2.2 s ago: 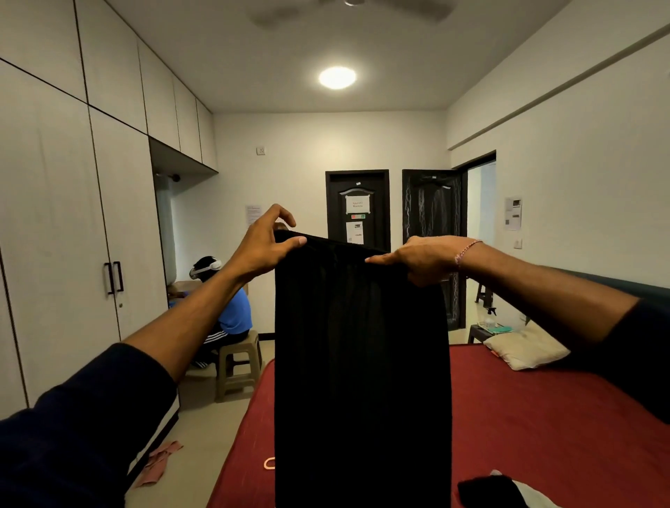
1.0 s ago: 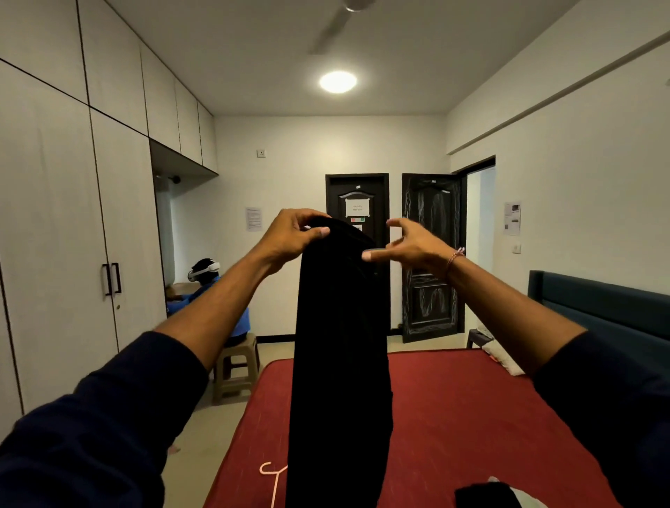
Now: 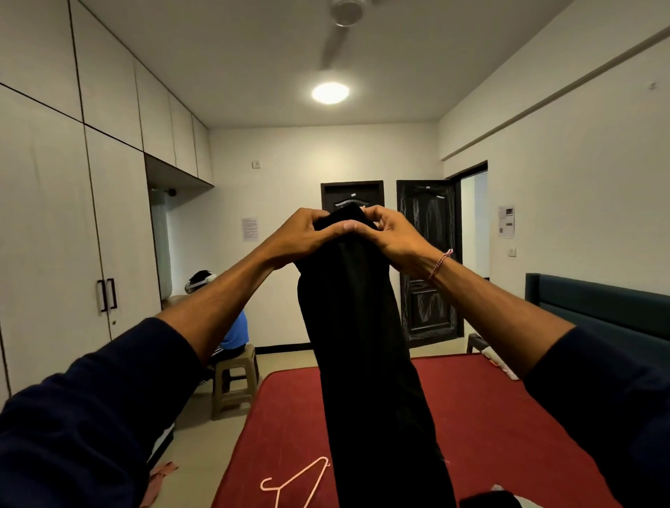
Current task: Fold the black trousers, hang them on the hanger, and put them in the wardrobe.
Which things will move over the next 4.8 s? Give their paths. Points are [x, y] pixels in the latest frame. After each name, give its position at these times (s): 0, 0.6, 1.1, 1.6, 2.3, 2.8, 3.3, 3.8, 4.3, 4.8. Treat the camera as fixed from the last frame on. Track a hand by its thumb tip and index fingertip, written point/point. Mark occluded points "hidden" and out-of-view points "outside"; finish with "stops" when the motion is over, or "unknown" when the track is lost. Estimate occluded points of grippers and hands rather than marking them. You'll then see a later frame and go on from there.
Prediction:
black trousers: [368, 367] [312, 383] [294, 385] [287, 409] [284, 432] [353, 409] [380, 470] outside outside outside
left hand: [349, 221]/[343, 234] [345, 221]/[328, 227] [321, 215]/[305, 218] [319, 208]/[292, 212] [258, 183]/[226, 184] [252, 202]/[226, 223] [225, 360]/[216, 390] outside outside outside
right hand: [351, 225]/[352, 216] [360, 372]/[375, 374] [342, 373]/[339, 376] [320, 391]/[319, 374] [362, 376]/[361, 365] [450, 334]/[445, 332] [389, 359]/[389, 353] outside outside outside

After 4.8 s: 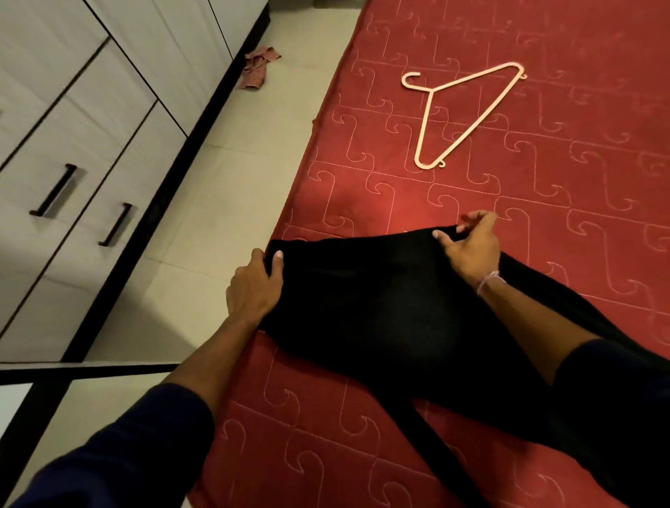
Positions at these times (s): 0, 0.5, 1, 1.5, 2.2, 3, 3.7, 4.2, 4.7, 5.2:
black trousers: [440, 330] [482, 341] [504, 362] [524, 365] [520, 361] [533, 373] [512, 335] [621, 405] [649, 417] [636, 406]
left hand: [279, 252]/[264, 265] [361, 377]/[368, 334] [388, 362]/[388, 350] [382, 317]/[381, 318] [375, 331]/[376, 329] [442, 357]/[418, 352] [653, 366]/[651, 323] outside outside outside
right hand: [436, 232]/[468, 220] [402, 356]/[406, 344] [407, 418]/[424, 428] [438, 377]/[446, 344] [530, 377]/[552, 368] [574, 444]/[593, 460] outside outside outside outside

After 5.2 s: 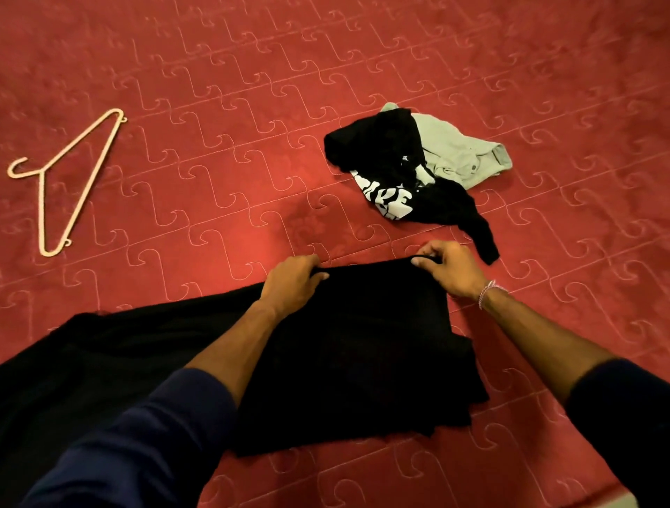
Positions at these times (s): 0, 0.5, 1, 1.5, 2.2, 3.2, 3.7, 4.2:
black trousers: [262, 372] [257, 379] [172, 390] [186, 367] [242, 370] [250, 368] [248, 374] [247, 372]
left hand: [326, 272]/[314, 274] [311, 290]/[303, 284] [301, 370]/[305, 331] [283, 328]/[279, 310] [256, 282]/[246, 277] [428, 400]/[424, 383] [446, 417]/[448, 405] [413, 423]/[418, 406]
right hand: [413, 262]/[416, 262] [400, 272]/[414, 274] [369, 422]/[377, 391] [431, 297]/[429, 298] [416, 243]/[430, 243] [460, 414]/[471, 426] [507, 410]/[515, 416] [475, 389]/[490, 403]

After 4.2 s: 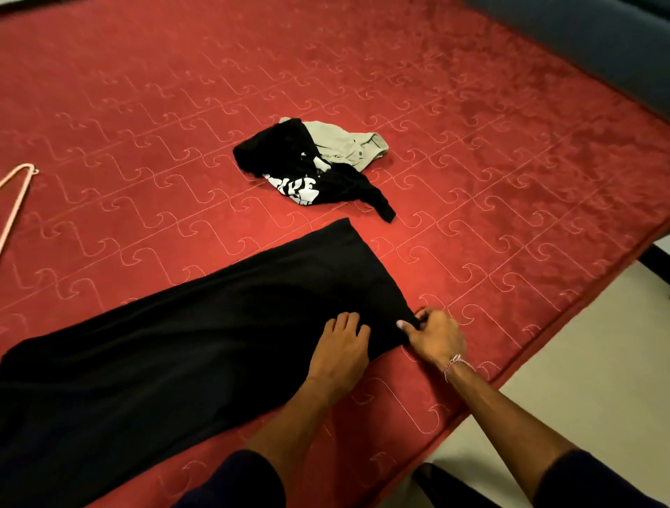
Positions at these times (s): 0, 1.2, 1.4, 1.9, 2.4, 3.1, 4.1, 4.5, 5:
black trousers: [199, 356] [208, 347] [201, 354] [206, 363] [186, 364] [195, 387] [189, 398] [206, 384] [206, 384]
left hand: [357, 358]/[358, 344] [155, 479]/[138, 462] [127, 494]/[128, 473] outside/[69, 504] outside [26, 408]/[1, 388] [41, 411]/outside [130, 359]/[120, 325] [206, 322]/[187, 297]
right hand: [399, 315]/[414, 324] [223, 434]/[211, 423] [229, 430]/[206, 421] [166, 485]/[158, 457] outside/[98, 504] [11, 359]/[29, 363] [113, 357]/[116, 325] [179, 319]/[181, 292] [221, 299]/[214, 273]

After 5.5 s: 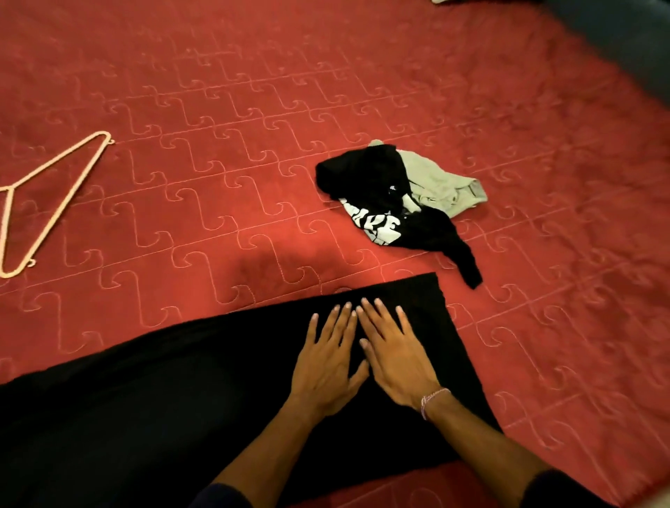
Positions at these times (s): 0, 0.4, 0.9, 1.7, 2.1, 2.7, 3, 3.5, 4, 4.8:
black trousers: [241, 403] [241, 403] [241, 403] [241, 403] [158, 417] outside outside outside outside outside
pale plastic hanger: [44, 199] [44, 199] [44, 199] [44, 199] [44, 199] [44, 199] [44, 199] [44, 199] [28, 215] [17, 238]
left hand: [367, 358]/[350, 316] [376, 356]/[357, 308] [287, 372]/[289, 334] outside outside outside outside outside outside outside
right hand: [366, 337]/[365, 306] [391, 334]/[396, 299] [344, 357]/[345, 322] [11, 430]/[14, 389] [37, 336]/[51, 324] outside outside outside outside/[7, 284] outside

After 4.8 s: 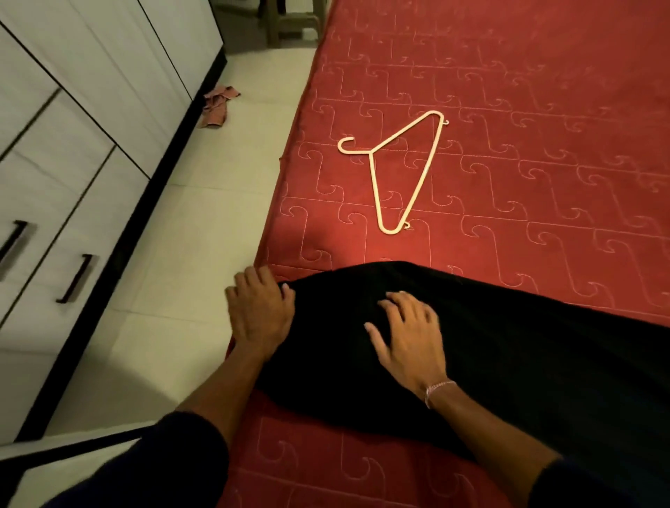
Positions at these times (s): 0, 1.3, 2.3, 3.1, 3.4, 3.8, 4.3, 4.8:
black trousers: [455, 356] outside outside outside outside outside outside [498, 359]
left hand: [285, 289]/[266, 287] [550, 335]/[538, 348] [583, 335]/[571, 291] [539, 334]/[506, 339] [556, 339]/[521, 343] [559, 340]/[539, 353] [535, 337]/[519, 323] [361, 297]/[351, 294]
right hand: [370, 322]/[383, 302] [571, 381]/[560, 368] outside outside outside outside [528, 321]/[515, 297] [376, 282]/[366, 262]

